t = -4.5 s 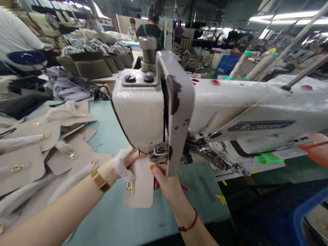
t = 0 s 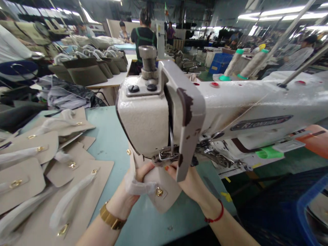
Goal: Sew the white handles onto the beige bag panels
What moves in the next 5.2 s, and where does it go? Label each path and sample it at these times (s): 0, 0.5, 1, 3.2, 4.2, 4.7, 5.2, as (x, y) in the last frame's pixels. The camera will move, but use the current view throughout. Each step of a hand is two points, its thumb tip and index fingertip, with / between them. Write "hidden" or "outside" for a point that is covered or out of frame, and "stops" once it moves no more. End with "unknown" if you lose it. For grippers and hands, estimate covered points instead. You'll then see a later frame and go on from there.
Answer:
beige bag panel with white handle: (153, 178) (148, 173) (146, 173) (140, 165) (132, 160) (131, 171) (134, 169)
right hand: (168, 168)/(168, 176) (162, 167)/(161, 176) (160, 171)/(158, 182) (164, 213)/(161, 218) (164, 214)/(162, 220) (168, 203)/(165, 209) (154, 165)/(151, 179)

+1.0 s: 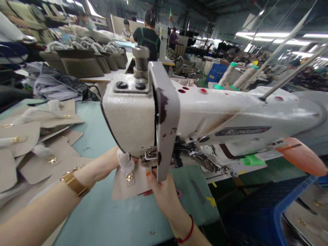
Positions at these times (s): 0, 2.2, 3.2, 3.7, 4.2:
beige bag panel with white handle: (132, 172) (127, 164) (120, 158) (117, 170) (120, 168)
left hand: (139, 163)/(140, 148) (142, 171)/(138, 178) (142, 164)/(142, 167) (138, 183)/(139, 180) (127, 178)/(133, 163)
right hand: (147, 171)/(144, 182) (147, 215)/(144, 221) (147, 217)/(145, 223) (153, 205)/(149, 211) (142, 166)/(137, 179)

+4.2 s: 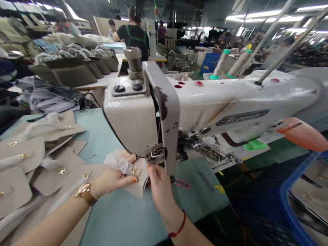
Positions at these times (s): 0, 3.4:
beige bag panel with white handle: (128, 169) (109, 180)
left hand: (137, 177)/(140, 163) (152, 162)/(144, 176)
right hand: (149, 164)/(147, 177) (159, 202)/(156, 207)

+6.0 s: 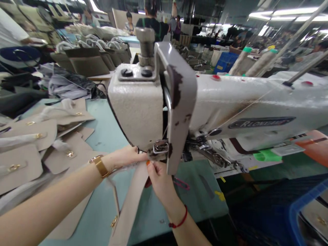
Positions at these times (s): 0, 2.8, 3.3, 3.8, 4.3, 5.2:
beige bag panel with white handle: (129, 202) (127, 216) (126, 230) (139, 213) (133, 210) (135, 210)
pink thread snips: (181, 184) (181, 184) (181, 184) (181, 184) (178, 180) (139, 239)
left hand: (150, 153)/(147, 147) (126, 176)/(127, 173) (103, 211)/(111, 189) outside/(126, 243) outside outside

